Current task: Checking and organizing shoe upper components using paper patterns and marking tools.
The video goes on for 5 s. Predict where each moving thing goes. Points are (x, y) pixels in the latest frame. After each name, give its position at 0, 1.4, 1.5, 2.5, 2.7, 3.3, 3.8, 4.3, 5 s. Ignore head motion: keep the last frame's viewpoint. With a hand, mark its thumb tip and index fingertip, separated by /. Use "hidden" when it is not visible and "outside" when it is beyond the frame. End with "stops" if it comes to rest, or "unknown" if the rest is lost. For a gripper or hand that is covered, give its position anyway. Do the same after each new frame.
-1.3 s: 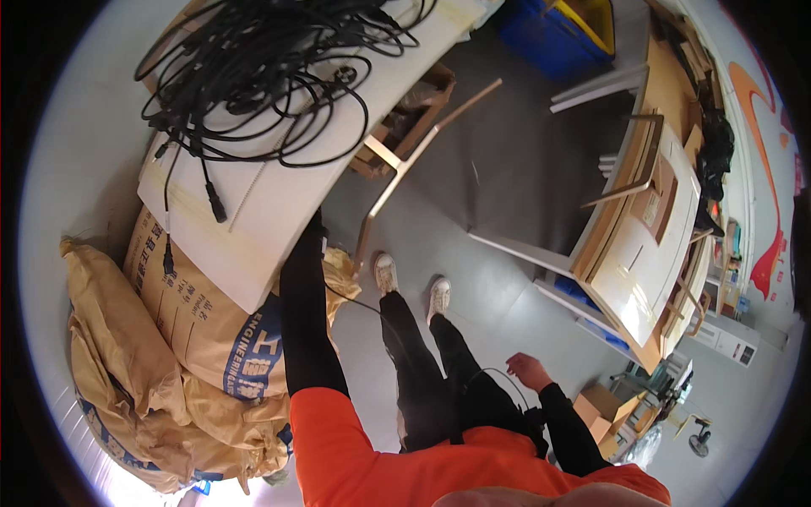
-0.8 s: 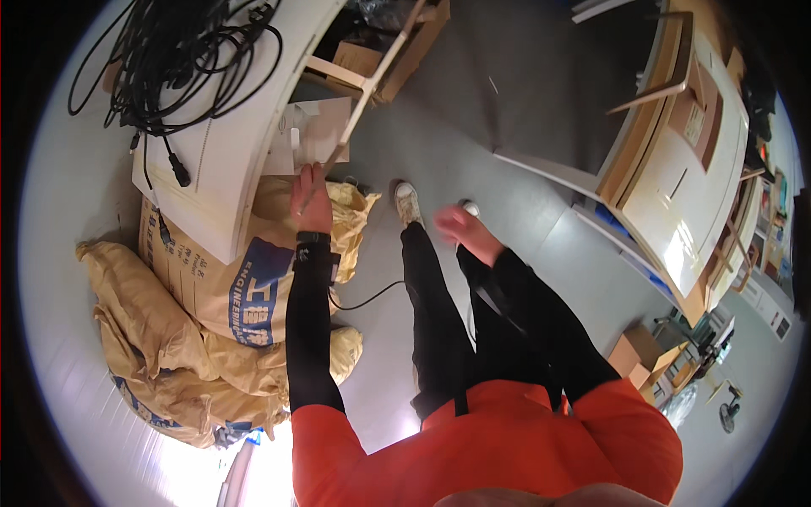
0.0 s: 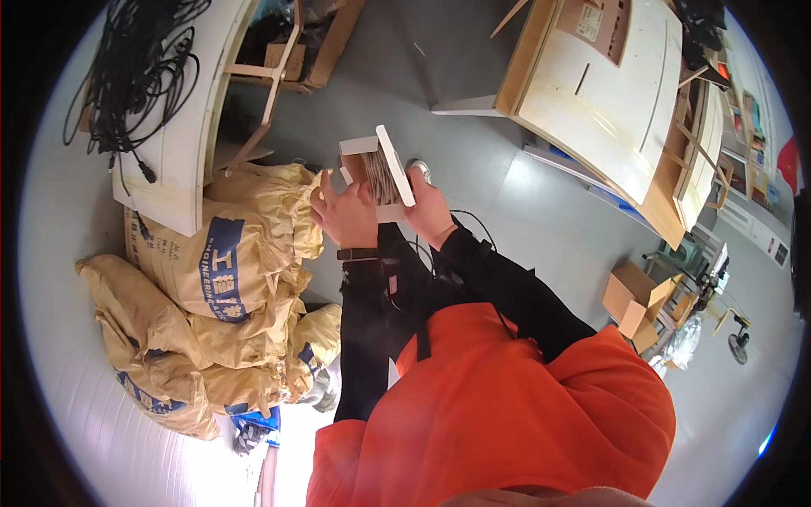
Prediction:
white cardboard mask box: (376, 174) (395, 159) (391, 160) (356, 157) (389, 143) (380, 153) (335, 151) (229, 130) hidden
white printed mask packet: hidden (366, 232) (362, 272) (340, 236) (389, 234) (370, 233) (348, 235) (266, 198) (368, 305)
white printed mask packet: hidden hidden hidden hidden hidden (347, 153) (292, 176) (212, 173) (365, 247)
left hand: (365, 186)/(357, 183) (318, 220)/(318, 213) (310, 232)/(312, 223) (314, 191)/(315, 189) (384, 160)/(381, 165) (351, 174)/(347, 173) (313, 186)/(349, 181) (244, 167)/(262, 157) (367, 269)/(363, 259)
right hand: (406, 194)/(408, 178) (418, 165)/(421, 153) (419, 164)/(421, 153) (381, 173)/(381, 154) (409, 170)/(416, 146) (402, 171)/(402, 162) (368, 164)/(362, 161) (397, 175)/(392, 173) (355, 201)/(363, 244)

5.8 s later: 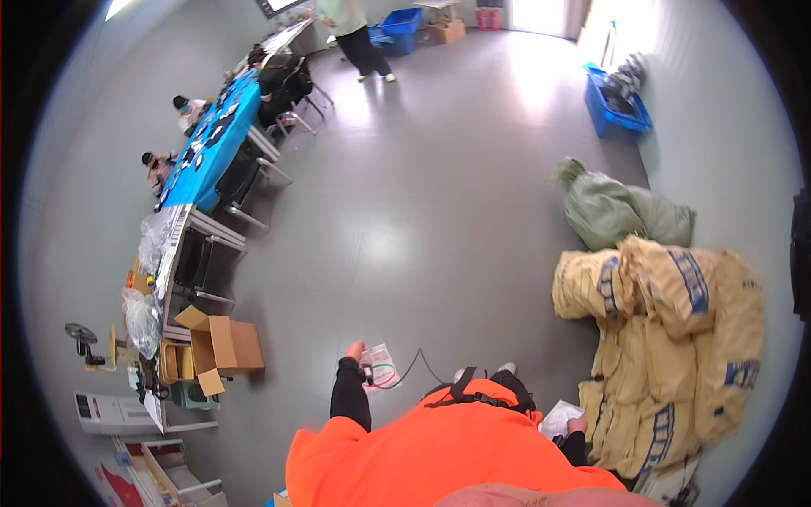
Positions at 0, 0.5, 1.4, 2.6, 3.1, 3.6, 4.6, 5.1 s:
white printed mask packet: (379, 365) (399, 370) (378, 134) (353, 42) (304, 69) (292, 104) (287, 67) (287, 67)
white printed mask packet: (560, 420) (558, 284) (415, 56) (381, 54) (367, 45) (356, 33) (301, 34) (293, 35)
left hand: (362, 342)/(365, 347) (397, 397)/(393, 398) (374, 159)/(371, 161) (356, 63)/(357, 64) (307, 87)/(308, 88) (295, 117)/(301, 116) (296, 34)/(298, 35) (295, 34)/(296, 36)
right hand: (571, 419)/(574, 417) (563, 269)/(564, 272) (427, 51)/(424, 52) (381, 50)/(382, 51) (369, 40)/(364, 36) (356, 29)/(360, 29) (302, 30)/(305, 32) (294, 31)/(296, 33)

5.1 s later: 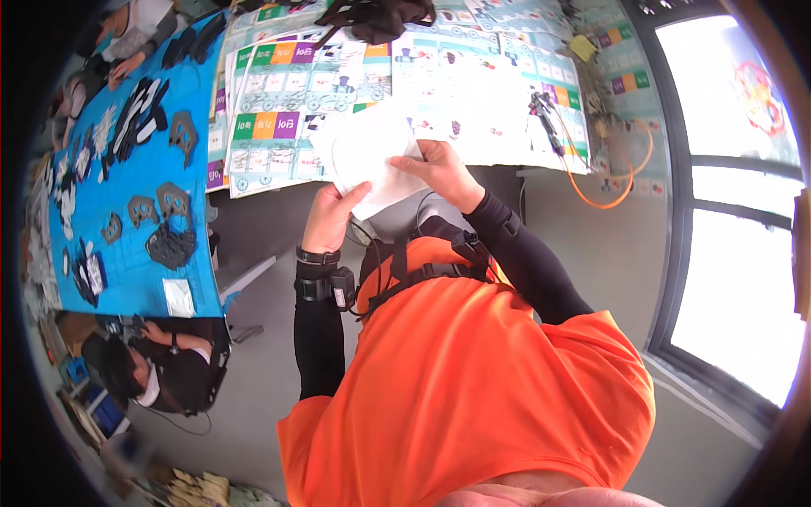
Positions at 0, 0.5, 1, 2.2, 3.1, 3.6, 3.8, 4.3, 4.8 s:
white printed mask packet: (371, 158) (357, 140) (423, 168) (485, 243) (432, 200) (423, 196) (434, 202) (414, 207) (369, 257)
left hand: (362, 183)/(370, 178) (361, 184)/(326, 175) (406, 191)/(397, 184) (416, 206)/(426, 206) (417, 199)/(404, 189) (392, 196)/(388, 194) (386, 199)/(390, 202) (366, 208)/(378, 207) (350, 279)/(356, 276)
right hand: (399, 157)/(398, 158) (408, 133)/(409, 145) (426, 141)/(414, 135) (447, 183)/(454, 192) (422, 182)/(419, 175) (423, 173)/(422, 166) (416, 161)/(412, 147) (414, 203)/(402, 194) (395, 289)/(281, 270)

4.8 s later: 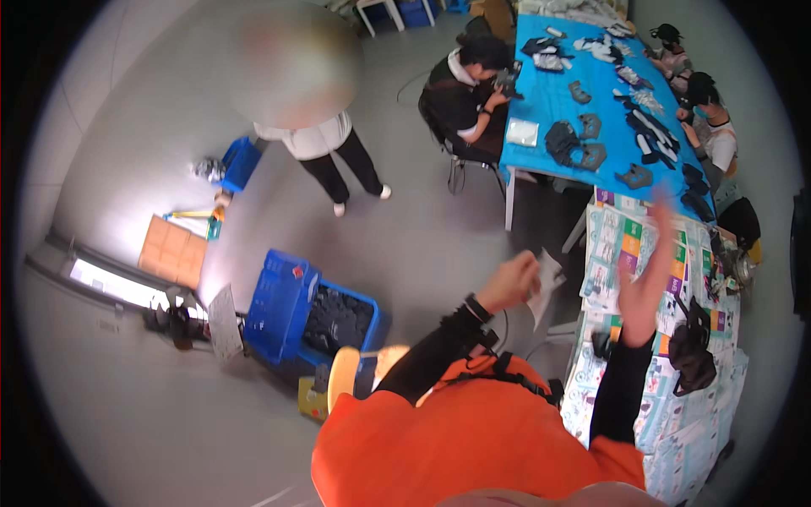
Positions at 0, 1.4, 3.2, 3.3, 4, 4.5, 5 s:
white printed mask packet: (545, 286) (353, 176) (242, 145) (242, 144) (238, 141) (227, 161) (227, 178)
white folded face mask: hidden hidden (254, 167) (253, 165) (222, 186) (258, 236) (255, 215)
left hand: (536, 266)/(533, 273) (336, 202)/(324, 196) (251, 164)/(249, 162) (250, 162)/(248, 161) (217, 189)/(220, 192) (253, 240)/(257, 242) (250, 214)/(257, 218)
right hand: (604, 265)/(648, 211) (380, 174)/(371, 170) (258, 137)/(257, 144) (257, 137)/(257, 144) (248, 136)/(249, 138) (234, 161)/(235, 163) (235, 183)/(237, 180)

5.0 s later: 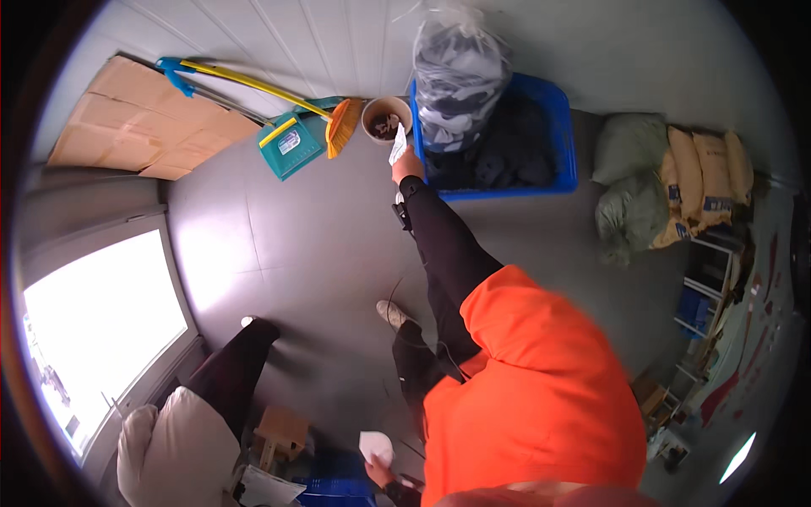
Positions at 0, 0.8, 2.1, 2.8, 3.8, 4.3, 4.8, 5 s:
white printed mask packet: (398, 144) (388, 105) hidden hidden hidden hidden hidden hidden
white folded face mask: (376, 447) (408, 394) outside outside outside outside outside outside
left hand: (373, 450)/(375, 451) (404, 409)/(408, 408) outside (458, 506)/(458, 504) outside outside outside outside
right hand: (396, 155)/(404, 146) (380, 208)/(378, 207) outside outside outside outside outside outside

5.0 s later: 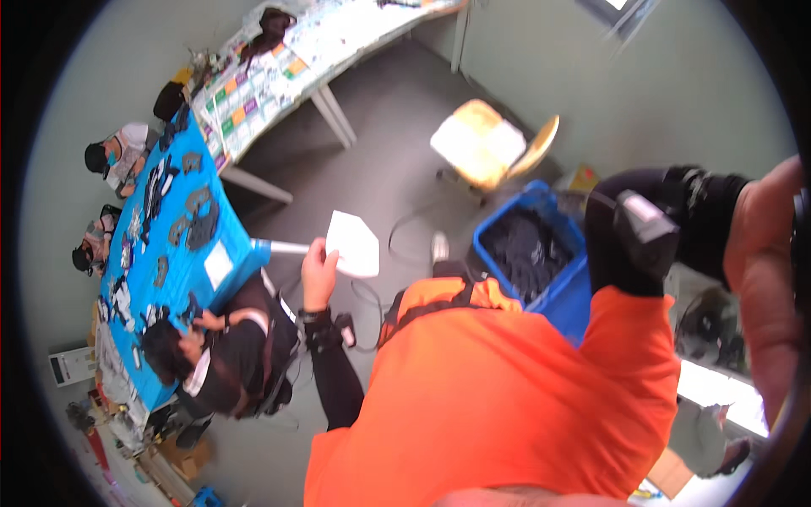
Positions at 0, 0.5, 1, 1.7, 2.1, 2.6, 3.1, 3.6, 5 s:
white folded face mask: (352, 245) (348, 163) (339, 39) (353, 25) (344, 18) (339, 23) (328, 32) (312, 46) hidden
left hand: (334, 251)/(333, 252) (335, 168)/(332, 170) (339, 41)/(338, 45) (348, 24)/(343, 26) (338, 19)/(331, 20) (324, 21)/(323, 25) (314, 35)/(313, 39) (297, 59)/(298, 74) unknown

